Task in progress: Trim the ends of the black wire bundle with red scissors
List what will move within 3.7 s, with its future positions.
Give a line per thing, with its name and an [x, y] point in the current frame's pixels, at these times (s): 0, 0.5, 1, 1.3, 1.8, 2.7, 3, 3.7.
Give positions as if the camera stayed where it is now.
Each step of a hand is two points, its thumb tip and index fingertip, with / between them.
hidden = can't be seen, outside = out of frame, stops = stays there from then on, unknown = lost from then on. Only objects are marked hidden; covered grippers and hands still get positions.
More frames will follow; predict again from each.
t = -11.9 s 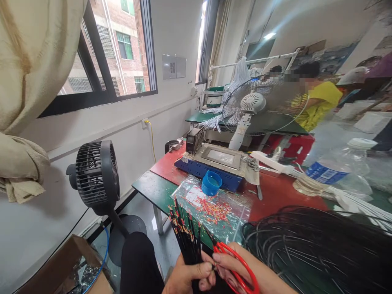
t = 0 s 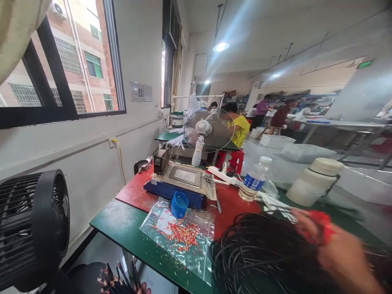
black wire bundle: hidden outside outside [150, 290] [148, 285] [150, 285] stops
red-handled scissors: hidden [227, 256] [182, 277] [187, 269] [188, 261] [187, 265] [188, 273] [188, 268]

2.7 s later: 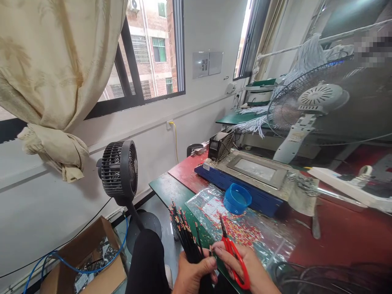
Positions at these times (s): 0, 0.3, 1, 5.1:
red-handled scissors: [232, 253] [231, 260] [232, 256] [222, 263]
right hand: [214, 245]/[211, 253] [212, 254]/[214, 260] [212, 250]/[217, 265] [219, 262]/[221, 273]

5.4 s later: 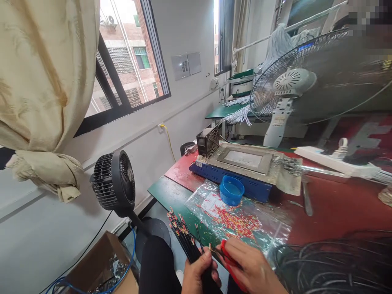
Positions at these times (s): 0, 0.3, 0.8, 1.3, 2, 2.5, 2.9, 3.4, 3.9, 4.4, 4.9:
red-handled scissors: [227, 259] [228, 258] [233, 254] [227, 259] [234, 257] [236, 257] [237, 254] [232, 263] [238, 253] [238, 255] [233, 265]
right hand: [221, 253]/[226, 266] [223, 251]/[219, 255] [217, 253]/[225, 266] [227, 256]/[218, 257] [222, 256]/[218, 250] [220, 257]/[222, 263] [216, 252]/[223, 260] [225, 259]/[219, 259] [217, 251]/[225, 262] [220, 253]/[218, 253] [222, 259]/[224, 266]

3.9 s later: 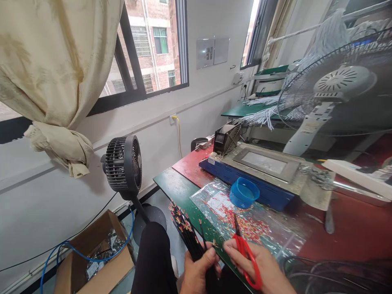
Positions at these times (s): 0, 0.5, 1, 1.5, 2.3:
red-handled scissors: [244, 252] [245, 255] [236, 262] [243, 252] [244, 252]
left hand: [213, 247]/[211, 246] [216, 250]/[213, 249] [217, 255]/[216, 252] [218, 254]/[218, 254] [218, 257]/[218, 255]
right hand: [222, 246]/[227, 257] [226, 250]/[223, 249] [225, 254]/[226, 262] [222, 248]/[228, 259] [224, 247]/[228, 259]

